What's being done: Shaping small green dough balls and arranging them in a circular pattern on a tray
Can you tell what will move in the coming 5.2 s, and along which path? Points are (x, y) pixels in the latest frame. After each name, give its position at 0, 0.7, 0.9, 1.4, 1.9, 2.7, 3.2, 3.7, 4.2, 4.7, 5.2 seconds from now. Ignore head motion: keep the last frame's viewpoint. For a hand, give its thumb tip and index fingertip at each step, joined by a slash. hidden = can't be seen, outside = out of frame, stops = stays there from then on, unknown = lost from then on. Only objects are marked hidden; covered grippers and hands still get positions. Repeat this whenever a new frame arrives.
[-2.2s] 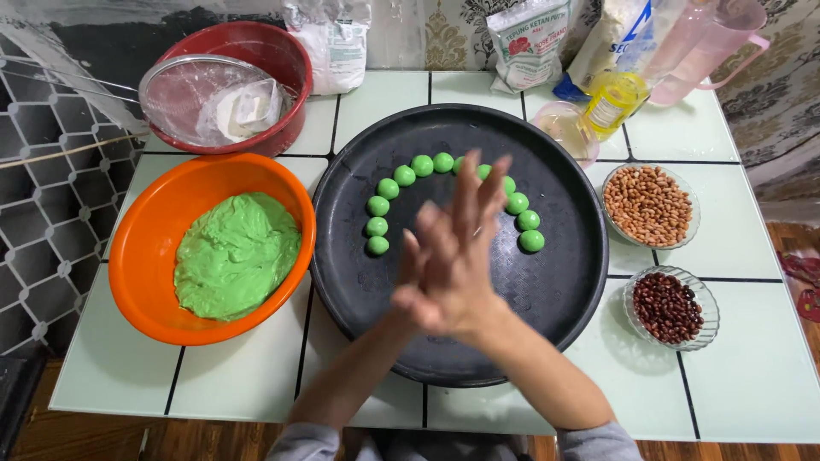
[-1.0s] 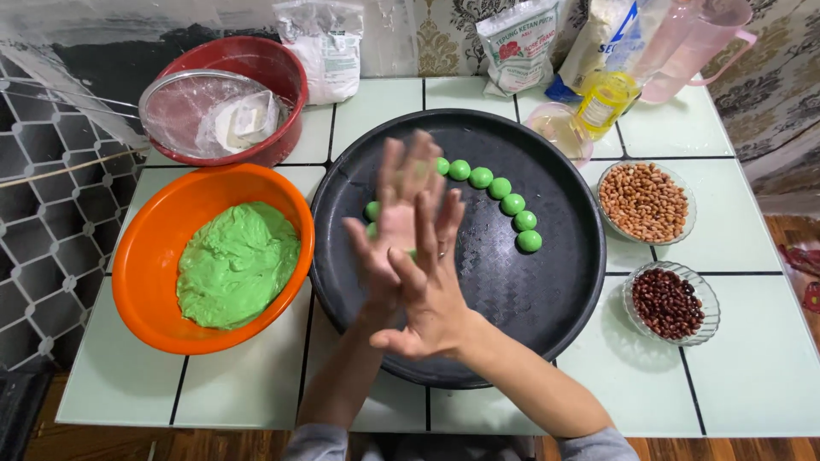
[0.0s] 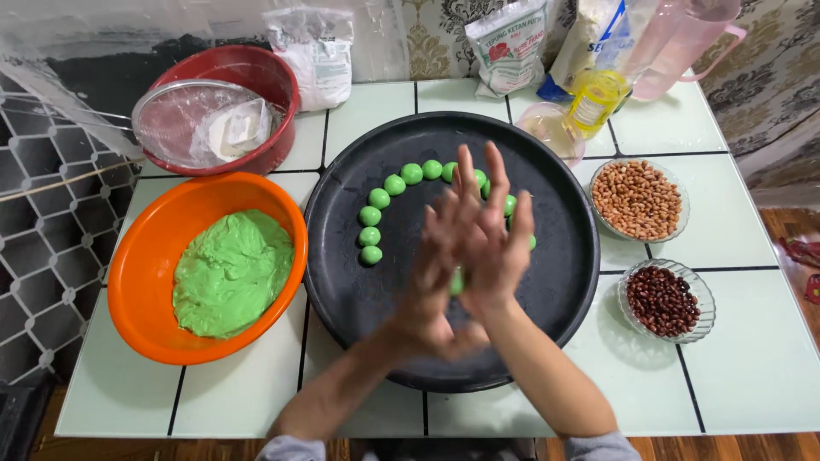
smooth green dough ball: (455, 280) (442, 275) (462, 257) hidden hidden (443, 247) (451, 248) (451, 263) (452, 278) (432, 275) (404, 285)
left hand: (484, 330)/(476, 231) (489, 290)/(484, 204) (493, 293)/(499, 232) (519, 358)/(529, 262) (508, 303)/(518, 245) (481, 281)/(475, 212) (489, 289)/(485, 246) (503, 367)/(509, 266) (503, 371)/(498, 266) (421, 337)/(406, 185) (307, 238)/(381, 160)
right hand: (524, 211)/(482, 160) (480, 247)/(435, 208) (541, 205)/(485, 159) (522, 197)/(476, 157) (508, 205)/(462, 170) (519, 190)/(463, 139) (522, 180)/(470, 135) (501, 197)/(454, 151) (490, 190)/(448, 153) (463, 239)/(464, 163) (382, 323)/(380, 236)

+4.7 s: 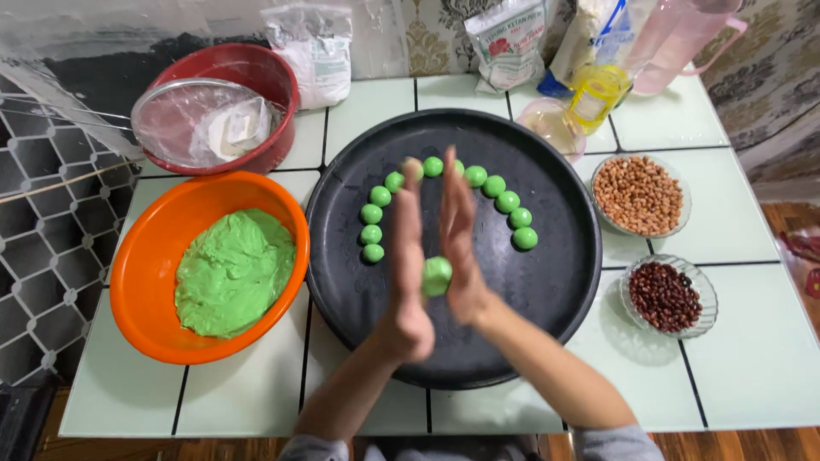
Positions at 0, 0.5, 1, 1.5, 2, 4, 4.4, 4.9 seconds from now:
smooth green dough ball: (436, 275) (407, 285) (397, 286) hidden hidden (417, 261) (432, 268) (422, 280)
left hand: (426, 336)/(409, 186) (312, 239)/(383, 161) (325, 226)/(394, 160) (358, 222)/(416, 168) (308, 221)/(382, 159) (343, 252)/(378, 155) (380, 319)/(397, 175) (372, 329)/(386, 186)
right hand: (466, 240)/(466, 164) (386, 324)/(383, 237) (355, 353)/(348, 279) (333, 352)/(322, 288) (347, 321)/(351, 242) (427, 287)/(435, 191) (476, 253)/(463, 169) (464, 269)/(446, 193)

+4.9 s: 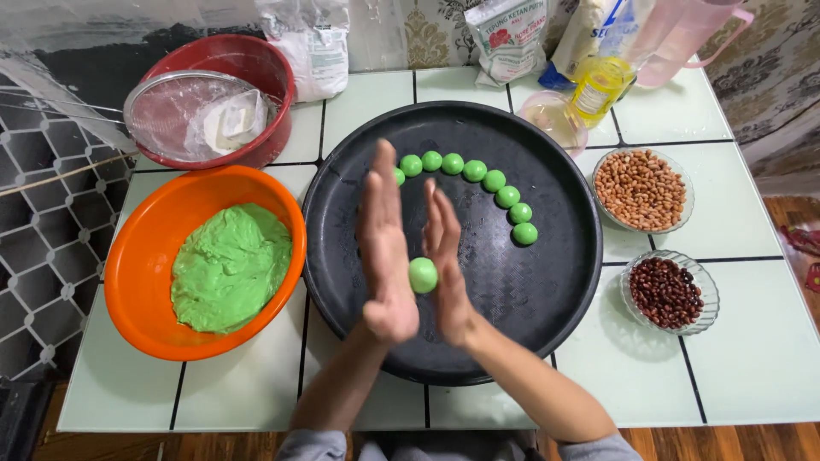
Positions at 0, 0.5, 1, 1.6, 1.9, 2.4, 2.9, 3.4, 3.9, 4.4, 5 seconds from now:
smooth green dough ball: (422, 275) (404, 247) (403, 245) (412, 246) (418, 249) (414, 257) (401, 275) (381, 282) (380, 272) stops
left hand: (370, 327)/(384, 179) (352, 212)/(407, 178) (344, 209)/(402, 175) (352, 229)/(399, 174) (383, 263)/(449, 196) (426, 275)/(424, 229) (410, 293)/(410, 255) (388, 295)/(396, 260) (385, 288)/(383, 254) (384, 276)/(369, 250) (384, 285)/(365, 267)
right hand: (464, 264)/(446, 185) (498, 239)/(489, 181) (435, 289)/(414, 246) (449, 277)/(430, 237) (456, 255)/(416, 241) (438, 250)/(411, 241) (426, 257)/(410, 253) (407, 256)/(397, 258) (400, 260)/(391, 251) (389, 262)/(387, 245) (398, 284)/(392, 257)

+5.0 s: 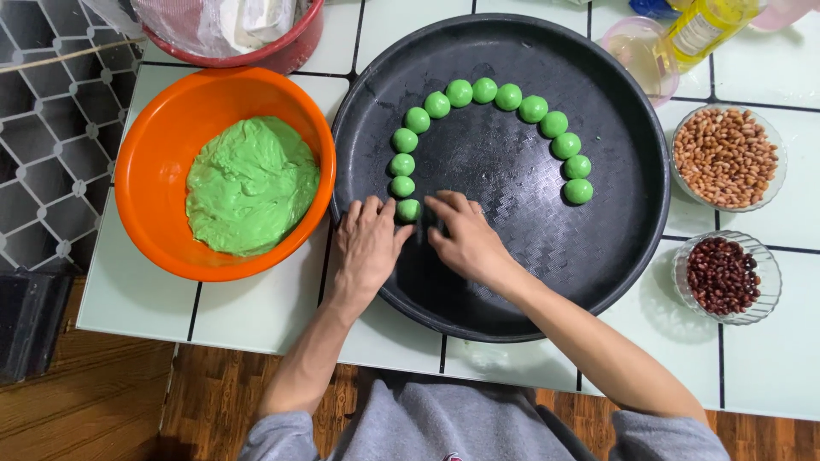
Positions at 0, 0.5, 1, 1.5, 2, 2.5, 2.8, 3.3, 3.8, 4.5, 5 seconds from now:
left hand: (412, 228)/(393, 205) (411, 223)/(393, 208) (412, 222)/(393, 206) (410, 223)/(394, 208) (410, 224)/(394, 209) (410, 218)/(394, 213) (397, 212)/(399, 214) (406, 212)/(403, 198) (288, 179)/(293, 143) (261, 184)/(257, 168) (272, 192)/(279, 157)
right hand: (428, 229)/(425, 198) (423, 250)/(420, 204) (428, 262)/(422, 208) (428, 260)/(421, 204) (431, 252)/(424, 199) (442, 230)/(430, 204) (444, 221)/(440, 219) (443, 222)/(436, 209) (354, 180)/(333, 169) (302, 154)/(284, 140) (309, 160)/(283, 140)

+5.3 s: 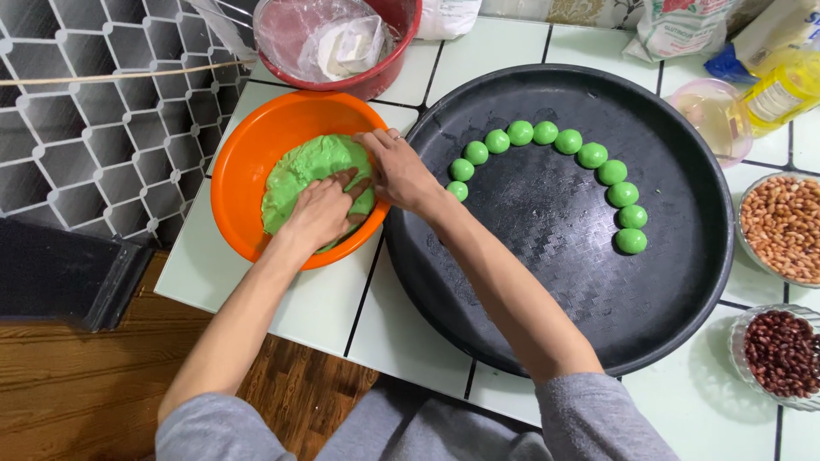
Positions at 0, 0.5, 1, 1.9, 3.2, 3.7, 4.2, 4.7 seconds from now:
left hand: (362, 212)/(362, 188) (320, 181)/(321, 155) (331, 213)/(338, 156) (344, 232)/(349, 208) (332, 210)/(324, 178) (332, 197)/(330, 174) (330, 202)/(332, 192) (307, 162)/(314, 161)
right hand: (379, 174)/(355, 144) (382, 171)/(346, 140) (381, 176)/(378, 110) stops

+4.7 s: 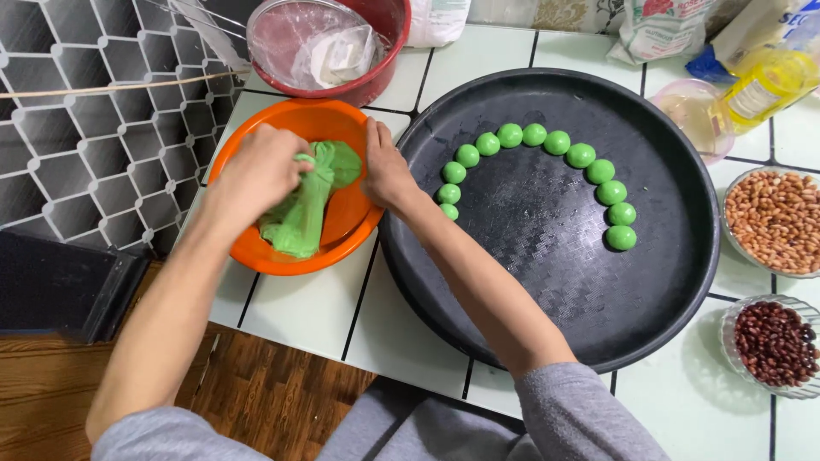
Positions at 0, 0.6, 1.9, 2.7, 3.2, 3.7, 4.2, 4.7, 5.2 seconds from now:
large green dough mass: (305, 197) (306, 196) (312, 199) (312, 199) (304, 193) (327, 208) stops
small green dough piece: hidden hidden hidden hidden (180, 94) (358, 108) (538, 173) (578, 205) (501, 201)
left hand: (302, 168)/(309, 167) (285, 140)/(304, 122) (313, 189)/(310, 191) (313, 186)/(313, 184) (169, 59)/(179, 57) (249, 110)/(337, 85) (508, 231)/(526, 156) (547, 303)/(575, 219) (515, 151)/(513, 110)
right hand: (380, 180)/(372, 117) (376, 179)/(371, 119) (379, 181)/(373, 118) (377, 180)/(374, 118) (371, 179)/(373, 118) (412, 117)/(430, 69) (574, 149)/(544, 101) (640, 173)/(628, 102) (558, 284)/(599, 224)

